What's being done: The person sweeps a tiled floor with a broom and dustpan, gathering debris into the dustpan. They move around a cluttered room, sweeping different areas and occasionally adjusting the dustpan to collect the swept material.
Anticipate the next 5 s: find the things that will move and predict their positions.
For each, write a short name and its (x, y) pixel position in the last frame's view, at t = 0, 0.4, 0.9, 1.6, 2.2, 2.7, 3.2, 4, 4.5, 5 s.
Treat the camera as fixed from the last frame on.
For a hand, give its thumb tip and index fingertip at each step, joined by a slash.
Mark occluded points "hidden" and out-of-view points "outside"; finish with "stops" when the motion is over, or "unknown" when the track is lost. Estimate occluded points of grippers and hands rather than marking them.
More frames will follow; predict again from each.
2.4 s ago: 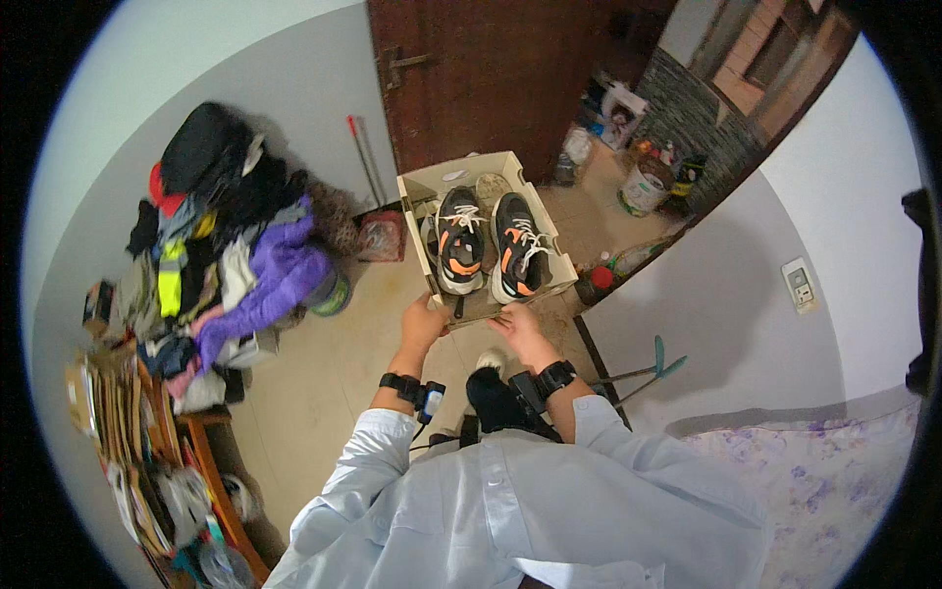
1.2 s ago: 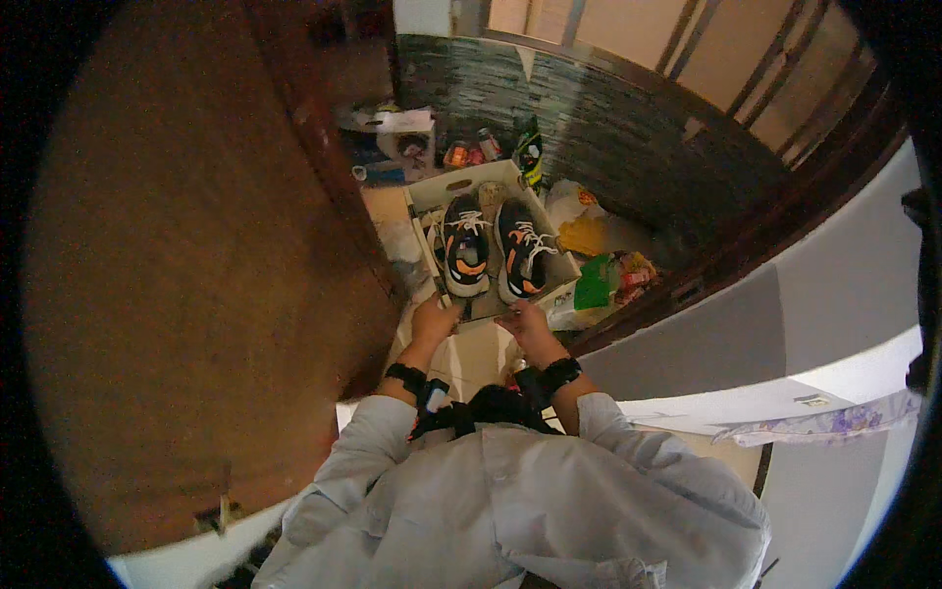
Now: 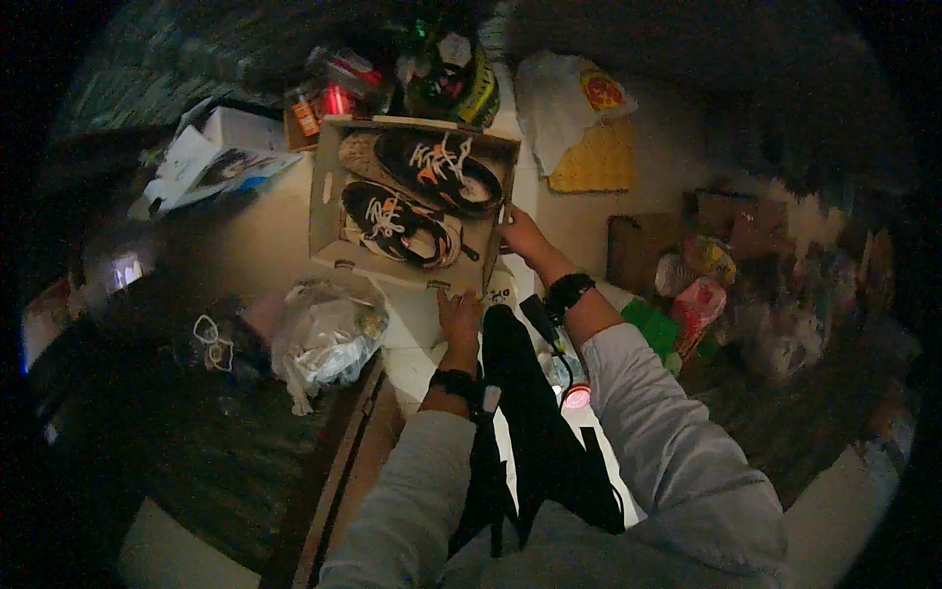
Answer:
cardboard box with black sneakers: (412, 203) outside outside hidden hidden hidden hidden hidden hidden hidden
teal broom with gray handle: (515, 30) (515, 30) (515, 30) (515, 30) (515, 30) (515, 30) (515, 30) (870, 476) hidden hidden
teal long-handled dustpan: (776, 417) (776, 417) (776, 417) (776, 417) (776, 417) (776, 417) (776, 417) (782, 382) (814, 389) (864, 366)
left hand: (470, 285)/(444, 269) (444, 228)/(449, 234) outside outside outside outside unknown
right hand: (492, 222)/(494, 204) (490, 140)/(498, 135) (692, 211)/(701, 192) outside outside outside outside (867, 482)/(861, 481) unknown

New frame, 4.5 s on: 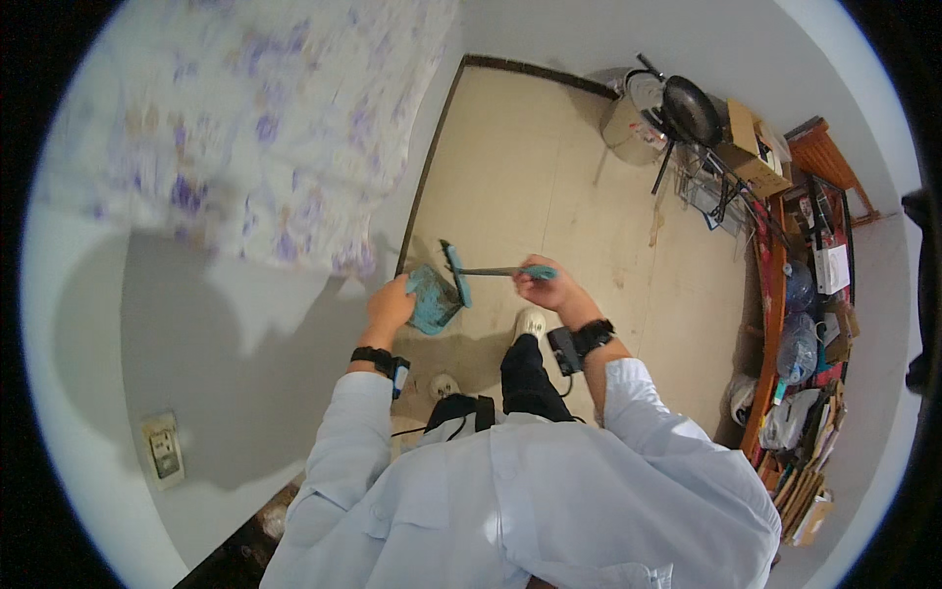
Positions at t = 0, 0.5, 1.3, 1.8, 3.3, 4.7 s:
teal broom with gray handle: (464, 272) (555, 146) (577, 105) (542, 110) (529, 111) (468, 130)
teal long-handled dustpan: (430, 300) (463, 202) (493, 127) (464, 110) (444, 140) (438, 165)
left hand: (414, 292)/(407, 274) (460, 146)/(441, 136) (493, 38)/(490, 40) (471, 29)/(466, 34) (441, 73)/(437, 78) (434, 95)/(422, 102)
right hand: (520, 263)/(518, 270) (596, 174)/(597, 177) (589, 70)/(589, 72) (524, 79)/(529, 74) (520, 109)/(521, 112) (522, 89)/(515, 90)

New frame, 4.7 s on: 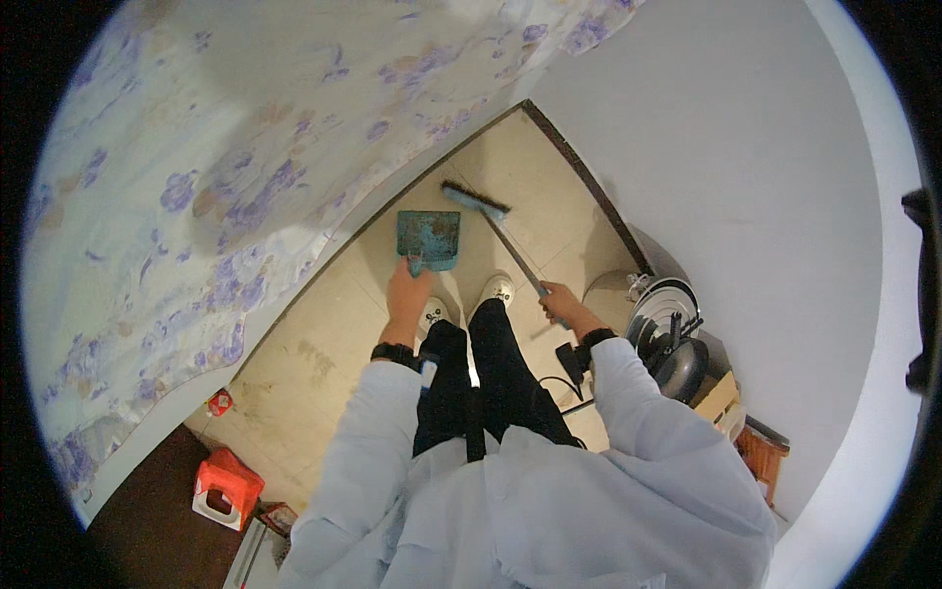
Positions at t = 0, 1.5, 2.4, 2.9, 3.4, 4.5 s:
teal broom with gray handle: (489, 215) (470, 229) (363, 328) (431, 342) (483, 310) (476, 378)
teal long-handled dustpan: (428, 239) (399, 381) (374, 428) (379, 426) (402, 425) (403, 436)
left hand: (424, 270)/(409, 257) (387, 442)/(376, 433) (370, 470)/(359, 459) (372, 464)/(361, 450) (388, 457)/(382, 440) (393, 470)/(389, 455)
right hand: (542, 301)/(539, 282) (475, 287)/(475, 286) (446, 351)/(442, 342) (545, 362)/(533, 349) (516, 370)/(514, 355) (508, 422)/(508, 416)

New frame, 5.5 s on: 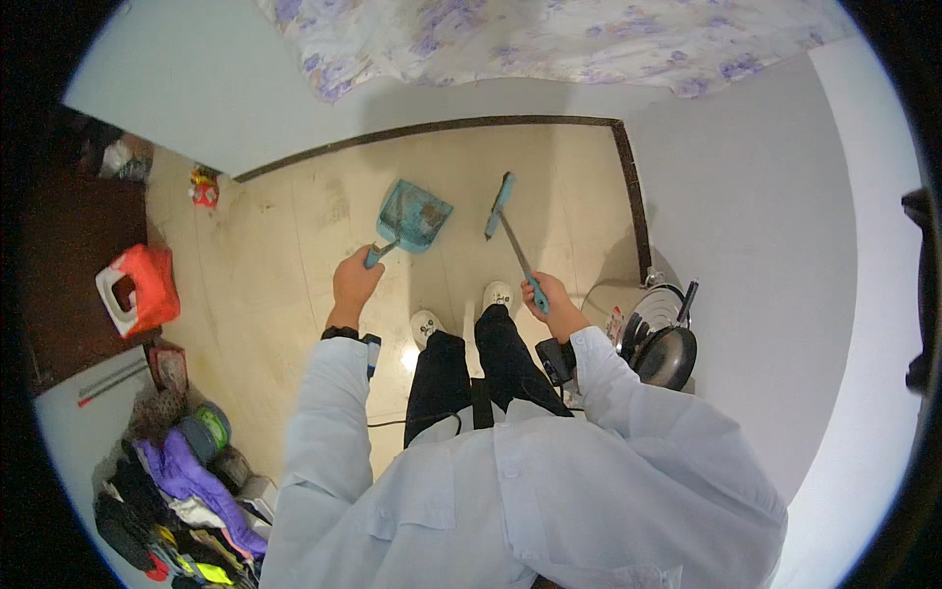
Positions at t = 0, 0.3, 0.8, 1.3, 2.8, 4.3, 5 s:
teal broom with gray handle: (502, 215) (512, 239) (541, 208) (603, 184) (619, 267) (626, 374) (608, 377)
teal long-handled dustpan: (412, 216) (435, 196) (527, 176) (585, 151) (622, 211) (615, 314) (623, 334)
left hand: (378, 265)/(372, 248) (417, 234)/(412, 217) (471, 181)/(467, 170) (547, 139)/(544, 130) (623, 128)/(624, 129) (642, 248)/(644, 253) (645, 266)/(645, 277)
right hand: (533, 271)/(529, 278) (552, 265)/(544, 271) (560, 227)/(554, 228) (620, 230)/(615, 232) (569, 268)/(566, 261) (581, 331)/(584, 326) (567, 318)/(566, 317)

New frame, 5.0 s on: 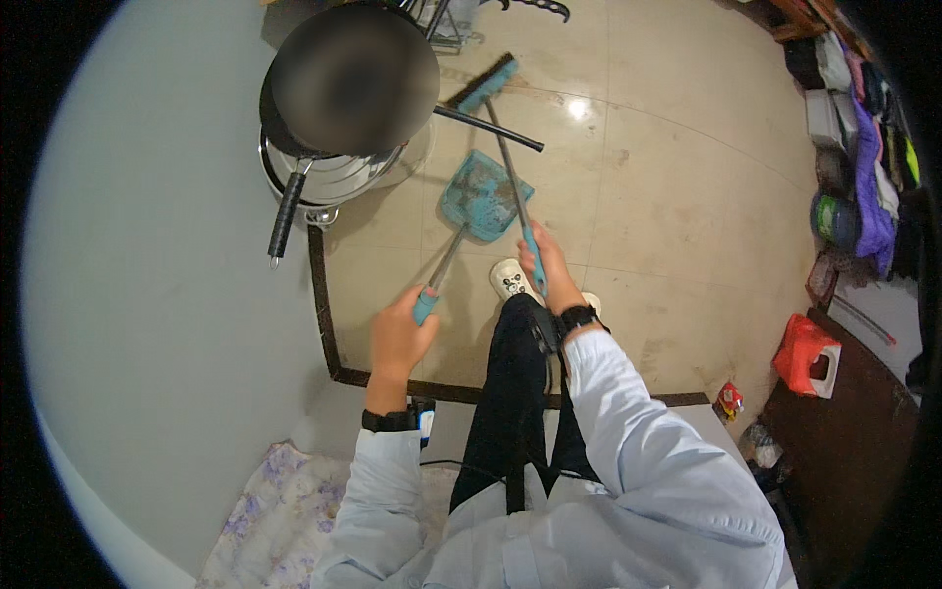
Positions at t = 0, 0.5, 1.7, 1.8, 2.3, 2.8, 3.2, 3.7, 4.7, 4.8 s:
teal broom with gray handle: (487, 100) (516, 113) (765, 139) (769, 137) (823, 176) (741, 100) (548, 16) (632, 36) outside outside
teal long-handled dustpan: (484, 197) (511, 200) (685, 245) (690, 252) (713, 226) (698, 200) (680, 112) (623, 47) (643, 3) (642, 2)
left hand: (428, 314)/(428, 292) (429, 305)/(428, 284) (597, 306)/(595, 280) (605, 310)/(601, 285) (639, 297)/(634, 267) (634, 263)/(625, 229) (610, 203)/(602, 176) (594, 125)/(591, 103) (615, 38)/(602, 29) (616, 39)/(603, 30)
right hand: (538, 228)/(528, 220) (567, 252)/(556, 241) (758, 282)/(746, 267) (758, 284)/(746, 267) (785, 305)/(778, 290) (766, 237)/(754, 226) (626, 88)/(623, 97) (698, 144)/(684, 139) (660, 2)/(649, 1) (661, 4)/(649, 4)

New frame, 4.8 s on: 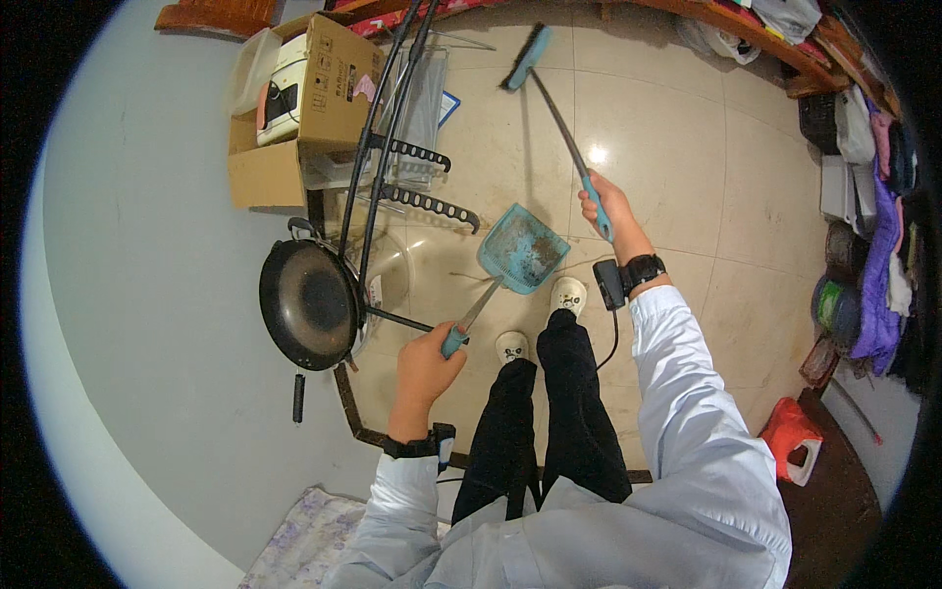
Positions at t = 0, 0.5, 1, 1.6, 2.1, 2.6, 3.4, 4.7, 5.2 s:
teal broom with gray handle: (533, 71) (457, 120) (529, 129) (519, 89) (606, 101) (669, 293) (514, 340) (629, 350) (598, 390)
teal long-handled dustpan: (521, 249) (512, 255) (517, 267) (551, 224) (577, 204) (592, 264) (557, 371) (647, 327) (660, 410)
left hand: (458, 350)/(457, 328) (454, 356)/(454, 333) (454, 366)/(453, 342) (479, 329)/(479, 305) (486, 302)/(485, 277) (466, 324)/(463, 290) (410, 408)/(410, 378) (496, 382)/(499, 359) (515, 419)/(521, 394)
right hand: (591, 175)/(582, 170) (537, 199)/(526, 196) (599, 235)/(588, 233) (566, 165)/(559, 174) (657, 218)/(647, 219) (651, 407)/(646, 394) (576, 414)/(570, 416) (625, 448)/(619, 438) (573, 471)/(570, 462)

